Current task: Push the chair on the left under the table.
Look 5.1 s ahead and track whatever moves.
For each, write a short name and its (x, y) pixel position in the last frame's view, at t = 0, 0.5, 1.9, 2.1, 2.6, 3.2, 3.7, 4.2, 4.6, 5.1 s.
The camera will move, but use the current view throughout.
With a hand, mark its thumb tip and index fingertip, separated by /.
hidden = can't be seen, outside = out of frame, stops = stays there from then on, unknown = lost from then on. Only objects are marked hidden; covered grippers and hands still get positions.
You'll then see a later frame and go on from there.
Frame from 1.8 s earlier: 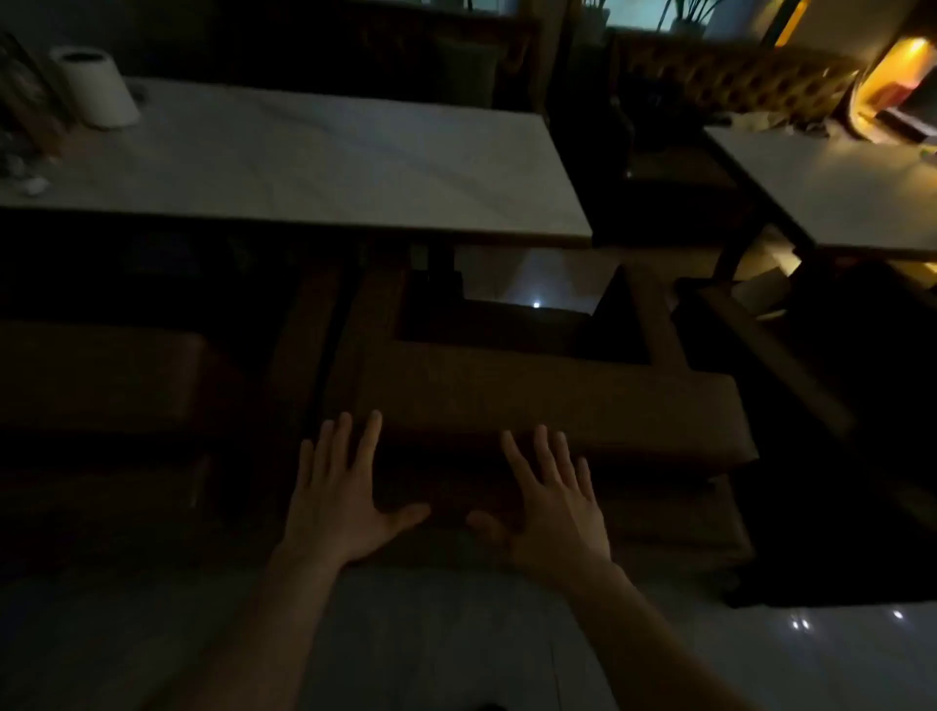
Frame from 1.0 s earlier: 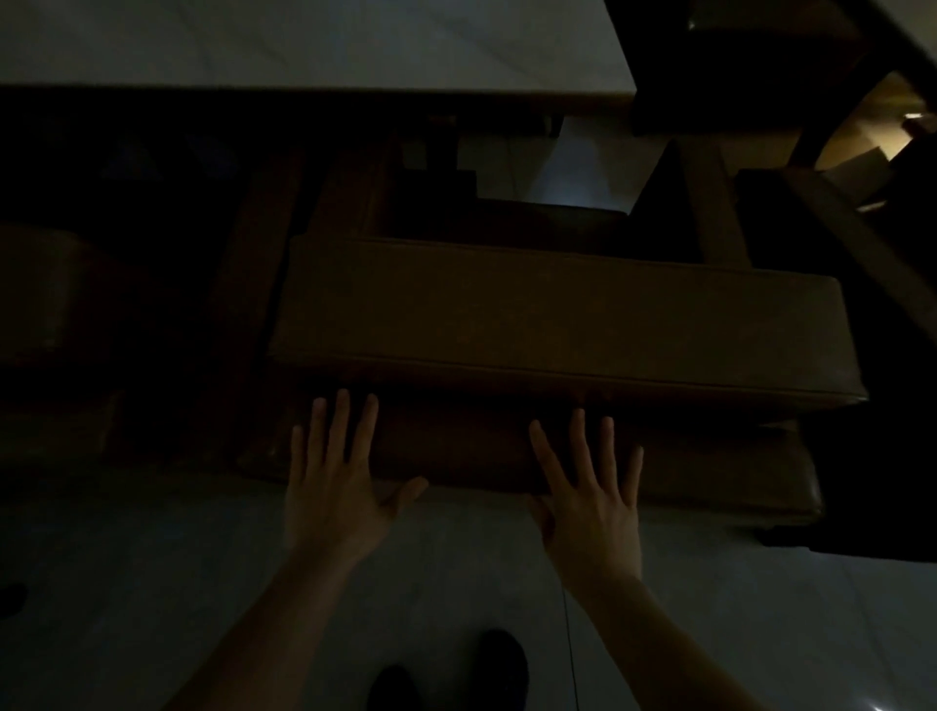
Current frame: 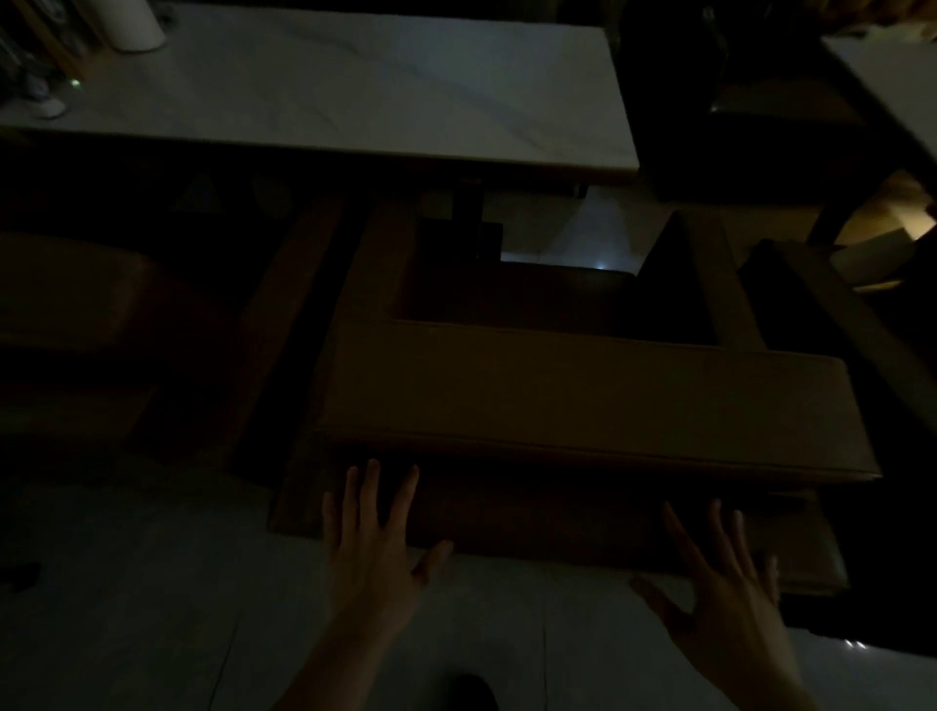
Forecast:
brown leather armchair: (586, 396) (580, 386) (579, 359) (688, 352) stops
left hand: (448, 543)/(412, 478) (439, 544)/(413, 481) (449, 486)/(431, 436) (468, 489)/(434, 436) (534, 558)/(486, 437) unknown
right hand: (634, 575)/(668, 499) (654, 588)/(679, 516) (655, 514)/(669, 459) (660, 520)/(681, 453) (754, 615)/(801, 503) unknown

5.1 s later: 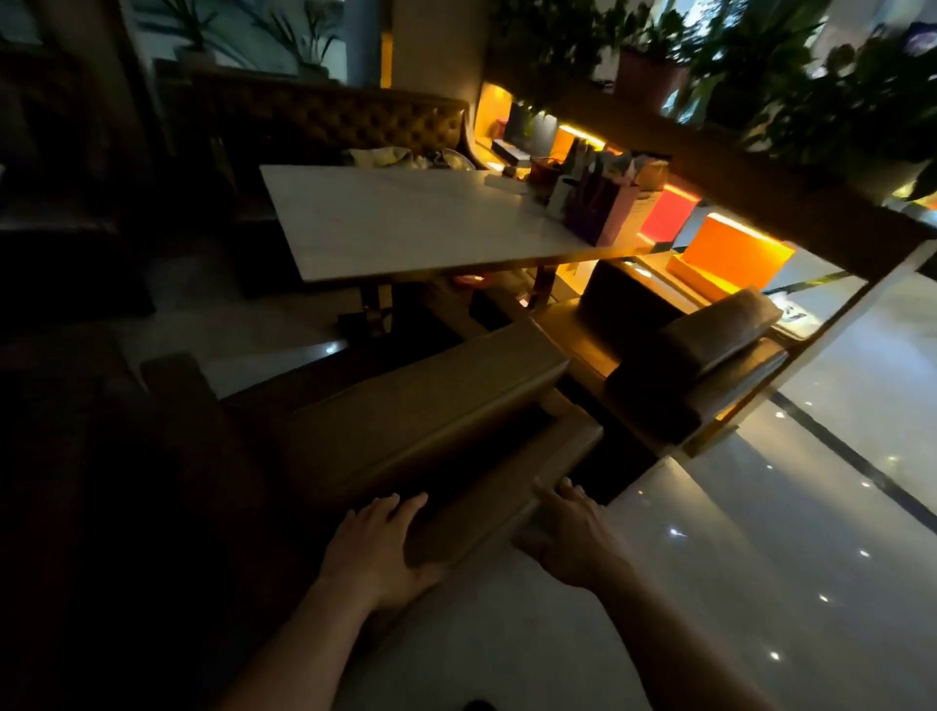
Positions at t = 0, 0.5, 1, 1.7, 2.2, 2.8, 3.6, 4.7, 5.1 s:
left hand: (452, 566)/(424, 487) (487, 532)/(448, 475) (478, 546)/(446, 489) (471, 655)/(426, 593) (470, 688)/(421, 613) (412, 563)/(380, 512) (385, 527)/(353, 482) (384, 539)/(351, 490) (413, 503)/(375, 464)
right hand: (513, 536)/(535, 471) (524, 493)/(505, 433) (523, 503)/(506, 447) (540, 614)/(530, 534) (534, 607)/(524, 529) (485, 528)/(480, 465) (456, 498)/(455, 444) (456, 508)/(454, 450) (481, 487)/(476, 444)

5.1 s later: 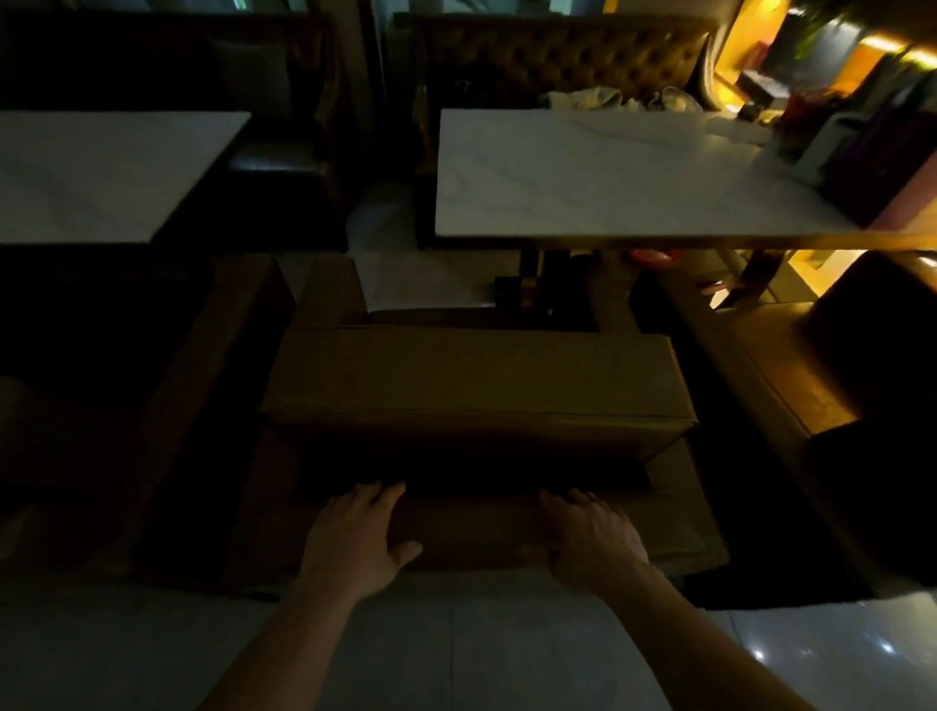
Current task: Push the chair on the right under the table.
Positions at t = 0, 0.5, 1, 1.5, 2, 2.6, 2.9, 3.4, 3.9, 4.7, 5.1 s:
brown leather armchair: (864, 418) (864, 418) (864, 418) (864, 418) (864, 418) (864, 418) (864, 418) (864, 418) outside outside outside
left hand: (425, 538)/(402, 473) (443, 597)/(415, 479) outside/(627, 507) outside outside outside outside outside outside outside outside
right hand: (520, 549)/(539, 485) (616, 599)/(615, 489) outside outside outside outside outside outside outside outside outside

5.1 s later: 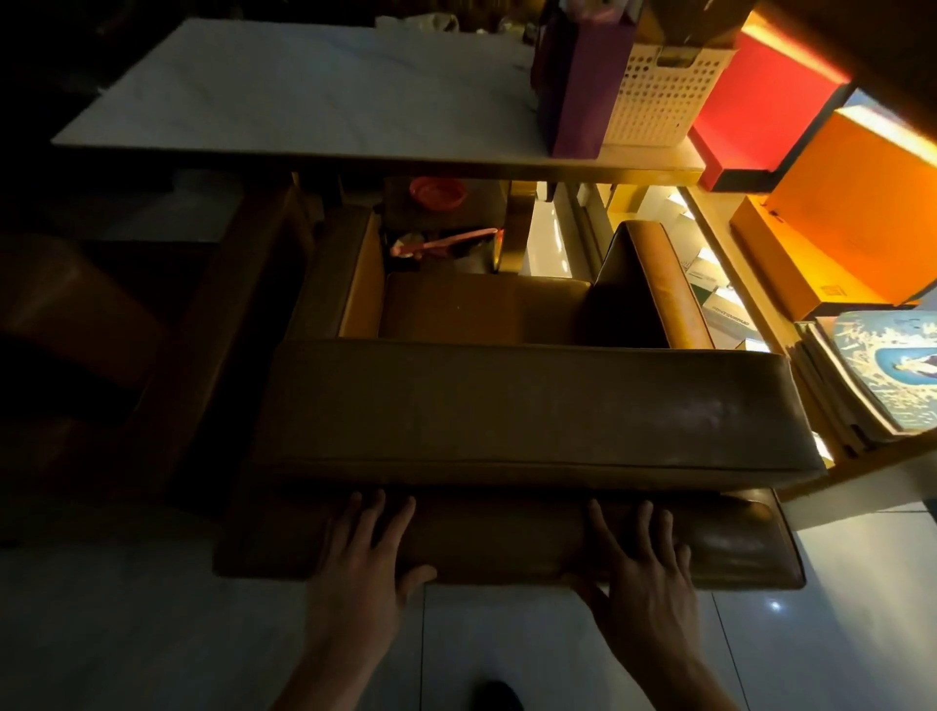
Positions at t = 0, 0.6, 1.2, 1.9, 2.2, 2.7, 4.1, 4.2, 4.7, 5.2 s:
brown leather armchair: (80, 323) (80, 323) (80, 323) (80, 323) (80, 323) (80, 323) (80, 323) (80, 323) (80, 323) outside
brown leather armchair: (534, 408) (521, 301) (521, 310) (523, 304) (528, 311) (119, 287) stops
left hand: (435, 566)/(408, 512) (447, 429)/(423, 381) (443, 448)/(417, 400) (446, 440)/(418, 395) (448, 438)/(421, 390) (428, 431)/(397, 372) outside outside outside outside
right hand: (565, 569)/(596, 498) (554, 428)/(581, 377) (555, 447)/(582, 394) (555, 441)/(580, 389) (555, 442)/(580, 393) (534, 438)/(564, 383) outside outside outside outside

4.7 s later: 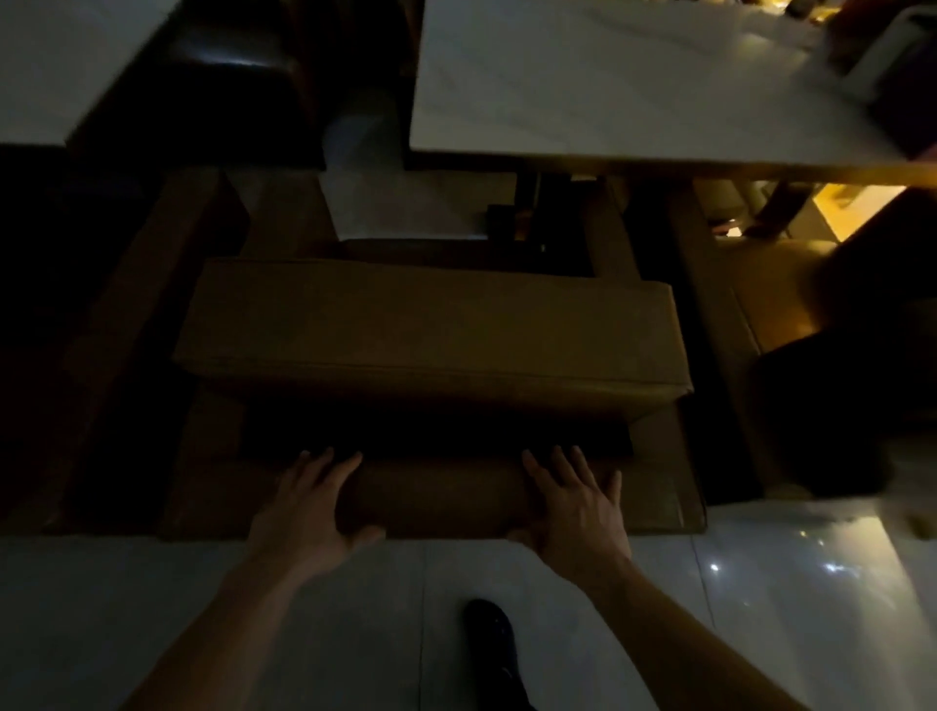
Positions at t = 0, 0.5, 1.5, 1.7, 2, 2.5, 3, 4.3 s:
brown leather armchair: (436, 323) (437, 336) (443, 282) (441, 278) (444, 290) (449, 292) (449, 293) (444, 299)
left hand: (385, 521)/(356, 443) (376, 550)/(352, 473) (387, 457)/(363, 395) (387, 459)/(363, 400) (388, 482)/(363, 421) (392, 482)/(367, 418) (391, 485)/(366, 421) (394, 493)/(368, 428)
right hand: (504, 528)/(529, 442) (501, 558)/(529, 476) (500, 470)/(526, 402) (501, 468)/(526, 401) (505, 488)/(530, 418) (507, 489)/(528, 417) (506, 490)/(528, 416) (511, 498)/(532, 425)

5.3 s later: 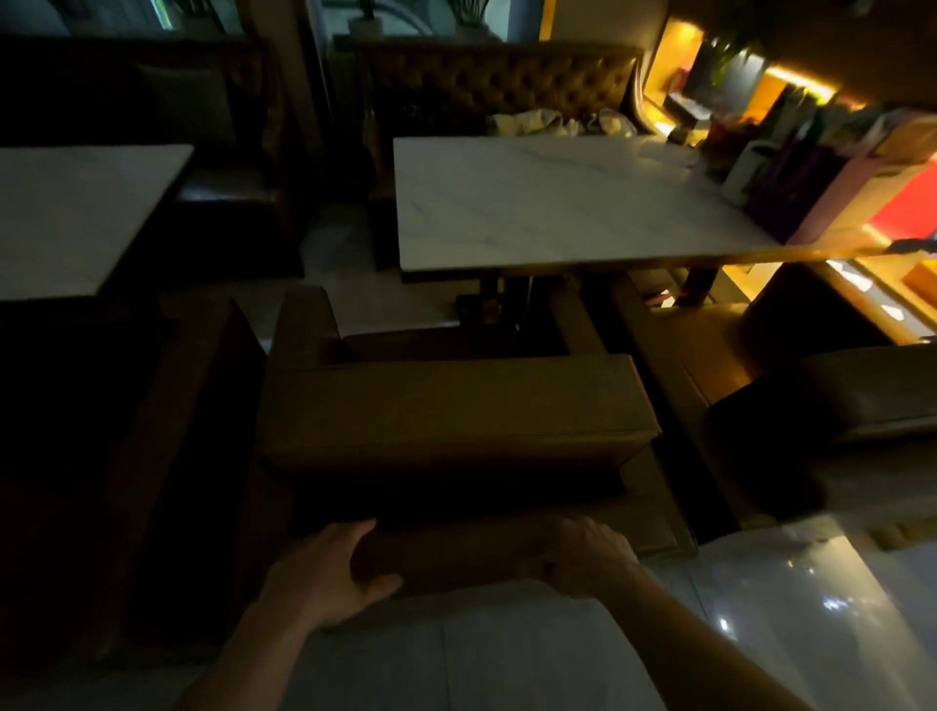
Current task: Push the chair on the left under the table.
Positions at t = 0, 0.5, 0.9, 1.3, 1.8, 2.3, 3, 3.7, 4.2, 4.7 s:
brown leather armchair: (88, 476) (88, 476) (88, 476) (88, 476) (88, 476) outside outside outside outside outside
left hand: (408, 576)/(377, 514) (91, 630)/(126, 521) outside outside outside outside outside outside outside outside
right hand: (516, 569)/(541, 550) (252, 609)/(328, 526) outside outside outside outside outside outside outside outside

